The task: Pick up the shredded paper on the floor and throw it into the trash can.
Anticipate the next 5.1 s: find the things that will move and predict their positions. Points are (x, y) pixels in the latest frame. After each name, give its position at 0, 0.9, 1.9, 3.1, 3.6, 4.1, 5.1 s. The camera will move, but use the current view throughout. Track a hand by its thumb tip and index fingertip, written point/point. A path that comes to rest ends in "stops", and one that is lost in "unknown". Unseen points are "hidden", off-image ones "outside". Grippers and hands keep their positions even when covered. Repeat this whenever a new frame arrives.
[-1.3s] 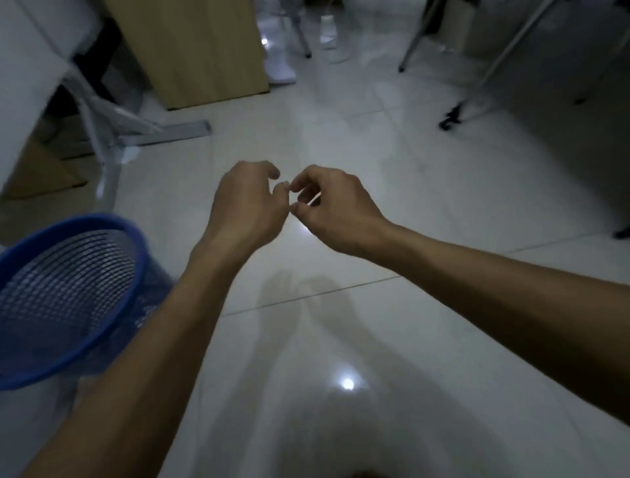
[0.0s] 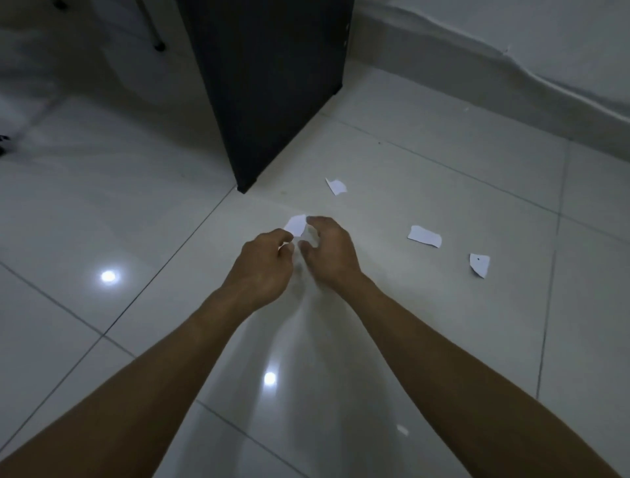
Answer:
white paper scrap: (296, 226) (292, 247) (310, 281) hidden hidden hidden hidden
white paper scrap: (337, 186) (337, 186) (326, 308) hidden hidden hidden hidden
oblong white paper scrap: (425, 236) (425, 236) (425, 236) (347, 316) hidden hidden hidden
white paper scrap with a dot: (479, 264) (479, 264) (479, 264) hidden (299, 306) outside hidden
left hand: (288, 240)/(291, 230) (297, 227)/(304, 229) (322, 281)/(330, 275) (341, 305)/(355, 283) (286, 318)/(308, 307) outside/(6, 438) unknown
right hand: (301, 238)/(310, 214) (326, 201)/(337, 182) (396, 252)/(405, 234) (466, 269)/(466, 268) (320, 291)/(311, 294) outside unknown

